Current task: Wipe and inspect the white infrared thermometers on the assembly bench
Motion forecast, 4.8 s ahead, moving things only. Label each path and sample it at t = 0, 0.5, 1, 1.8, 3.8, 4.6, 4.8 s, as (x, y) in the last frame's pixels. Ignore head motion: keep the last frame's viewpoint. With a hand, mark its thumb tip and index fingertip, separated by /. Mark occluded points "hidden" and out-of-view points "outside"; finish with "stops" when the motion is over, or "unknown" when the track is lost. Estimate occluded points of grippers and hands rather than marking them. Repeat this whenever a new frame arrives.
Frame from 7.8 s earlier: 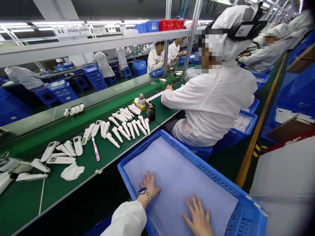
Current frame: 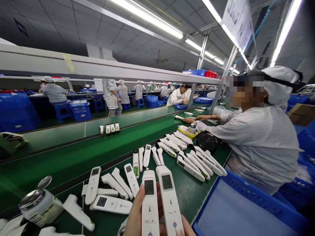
pair of white infrared thermometers: (160, 203) (158, 211) (162, 217) (164, 224) (158, 226) (158, 233) (158, 233)
left hand: (146, 182)/(172, 193) (143, 187)/(173, 199) (162, 210)/(162, 194) (167, 219)/(167, 203) (160, 218)/(165, 204) (166, 231)/(159, 208) (165, 231)/(159, 209)

